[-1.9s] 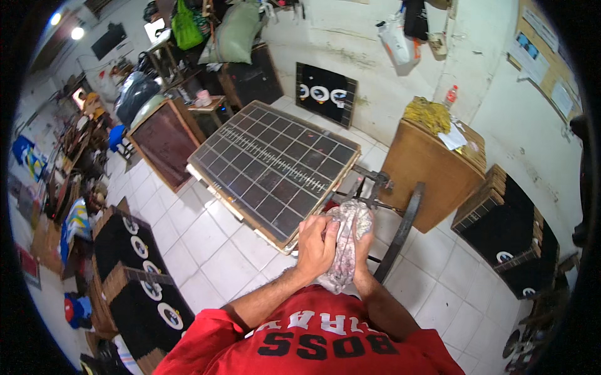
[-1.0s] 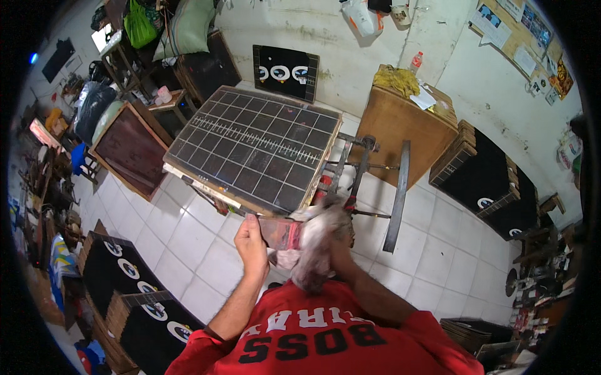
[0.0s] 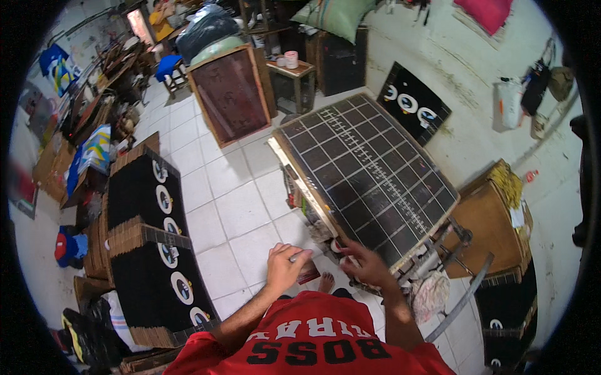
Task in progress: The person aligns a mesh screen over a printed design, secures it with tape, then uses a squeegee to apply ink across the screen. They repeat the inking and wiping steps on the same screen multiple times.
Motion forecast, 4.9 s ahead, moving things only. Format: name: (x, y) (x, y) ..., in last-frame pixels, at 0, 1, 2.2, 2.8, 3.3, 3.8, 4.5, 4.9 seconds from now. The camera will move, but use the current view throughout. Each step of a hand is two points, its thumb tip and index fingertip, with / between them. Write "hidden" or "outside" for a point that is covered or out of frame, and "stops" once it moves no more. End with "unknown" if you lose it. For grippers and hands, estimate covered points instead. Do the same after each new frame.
flat pink-stained scraper: (306, 270) (275, 113) (305, 78) hidden hidden hidden hidden hidden
board with black cartoon-printed shirt: (412, 105) (412, 105) (412, 105) (412, 105) (412, 105) (410, 102) (421, 95) (447, 81)
left hand: (308, 251)/(301, 253) (196, 138)/(188, 136) (232, 111)/(234, 112) (286, 108)/(290, 112) (365, 65)/(366, 58) (395, 67)/(399, 65) (416, 63)/(415, 63) (424, 31)/(422, 31)
right hand: (342, 267)/(346, 242) (278, 108)/(283, 108) (276, 110)/(287, 114) (310, 115)/(321, 125) (361, 90)/(373, 101) (360, 100)/(364, 113) (367, 90)/(367, 99) (364, 89)/(364, 97)

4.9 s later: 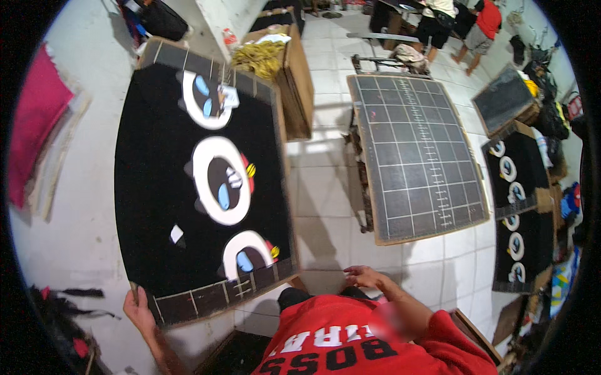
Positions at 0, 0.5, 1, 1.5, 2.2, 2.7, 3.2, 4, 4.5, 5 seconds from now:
board with black cartoon-printed shirt: (214, 183) (274, 120) (312, 136) (299, 142) (302, 137) (300, 133) (294, 119) stops
left hand: (139, 288)/(144, 293) (186, 253)/(191, 247) (196, 226)/(210, 233) (206, 242)/(214, 246) (210, 240)/(208, 236) (214, 240)/(205, 228) (299, 214)/(264, 171) (491, 223)/(488, 205) (479, 202)/(470, 195) (388, 177)/(371, 179)
right hand: (347, 278)/(344, 273) (429, 230)/(425, 225) (448, 269)/(454, 264) (445, 259)/(444, 262) (442, 257)/(439, 260) (447, 252)/(438, 260) (424, 337)/(421, 338) (505, 271)/(501, 273) (520, 230)/(519, 227) (452, 158)/(445, 154)

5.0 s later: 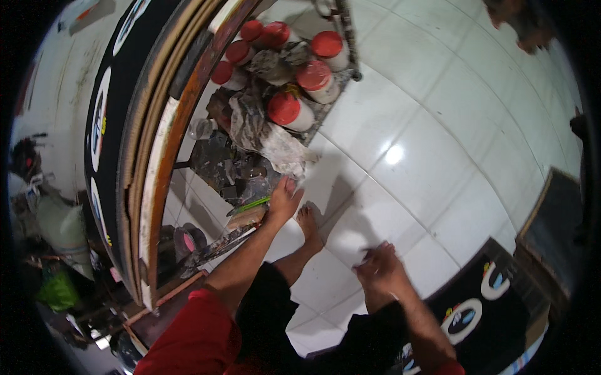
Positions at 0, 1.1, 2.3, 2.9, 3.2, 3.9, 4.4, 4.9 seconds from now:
white ink jar with red lid: (290, 111) (311, 135) (281, 105) stops
white jar of black ink: (318, 82) (318, 82) (313, 84) (324, 101) (319, 98) (322, 156) (330, 211) (357, 151)
red jar lid: (314, 75) (314, 75) (310, 74) (324, 96) (339, 80) (367, 117) (378, 125) (368, 153)
left hand: (302, 191)/(287, 174) (327, 145)/(290, 134) (303, 117)/(276, 125) (335, 104)/(307, 90) (335, 104)/(303, 94) (334, 151)/(293, 149) (332, 207)/(291, 204) (378, 165)/(338, 135)
right hand: (354, 270)/(364, 254) (311, 140)/(309, 118) (309, 90)/(312, 65) (323, 111)/(329, 75) (349, 68)/(337, 69) (399, 110)/(360, 105) (408, 118)/(373, 111) (372, 182)/(375, 140)

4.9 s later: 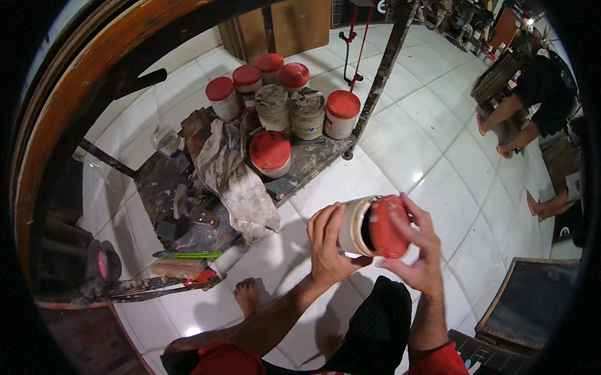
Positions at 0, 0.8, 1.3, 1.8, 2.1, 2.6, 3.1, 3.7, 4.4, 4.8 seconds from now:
white jar of black ink: (362, 227) (318, 145) (304, 139) (314, 132) stops
red jar lid: (390, 227) (321, 132) (303, 125) (312, 118) stops
left hand: (377, 250)/(343, 203) (323, 210)/(290, 184) (338, 230)/(319, 202) (259, 337)/(248, 297) (214, 346)/(226, 316) (498, 297)/(482, 296) (471, 247)/(448, 217) (543, 237)/(534, 231) unknown
right hand: (374, 268)/(391, 216) (307, 156)/(322, 122) (305, 160)/(313, 119) (375, 335)/(390, 333) outside unknown

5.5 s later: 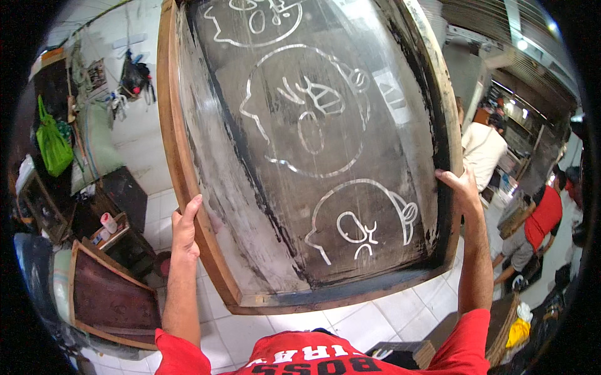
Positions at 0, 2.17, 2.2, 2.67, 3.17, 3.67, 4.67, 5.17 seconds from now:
wood-framed dark mesh screen: (310, 141) (292, 157) (291, 162) (302, 209) (293, 229) (290, 234) stops
left hand: (200, 197)/(203, 199) (230, 86)/(239, 93) (230, 86)/(239, 93) (256, 163)/(256, 162) (252, 185)/(256, 182) (250, 190)/(255, 185) stops
right hand: (442, 174)/(440, 164) (313, 134)/(337, 138) (315, 142)/(334, 145) (305, 225)/(315, 231) (292, 247)/(304, 254) (290, 257)/(303, 262) stops

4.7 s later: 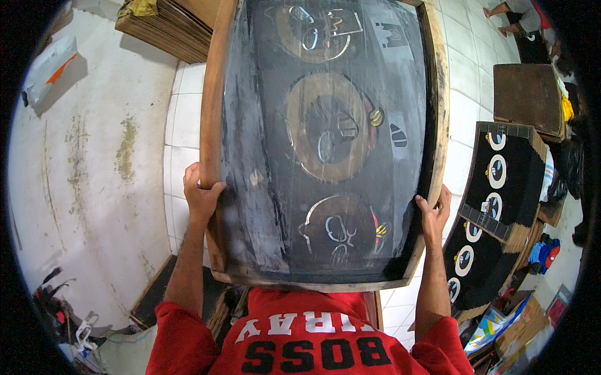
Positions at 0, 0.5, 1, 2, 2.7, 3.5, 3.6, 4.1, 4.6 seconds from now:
wood-framed dark mesh screen: (325, 136) (325, 132) (324, 132) (326, 137) (324, 140) (323, 140) (321, 142) (188, 176) (158, 211)
left hand: (220, 185)/(208, 165) (220, 185)/(205, 165) (217, 185)/(204, 163) (214, 185)/(204, 165) (218, 186)/(206, 164) (217, 186)/(206, 164) (213, 188)/(201, 165) (111, 248)/(102, 234) (125, 293)/(115, 284)
right hand: (419, 197)/(433, 183) (419, 197)/(434, 183) (417, 197)/(434, 182) (417, 196)/(432, 183) (420, 196)/(433, 184) (422, 196)/(436, 183) (424, 197)/(438, 183) (297, 227)/(326, 193) (249, 243)/(263, 205)

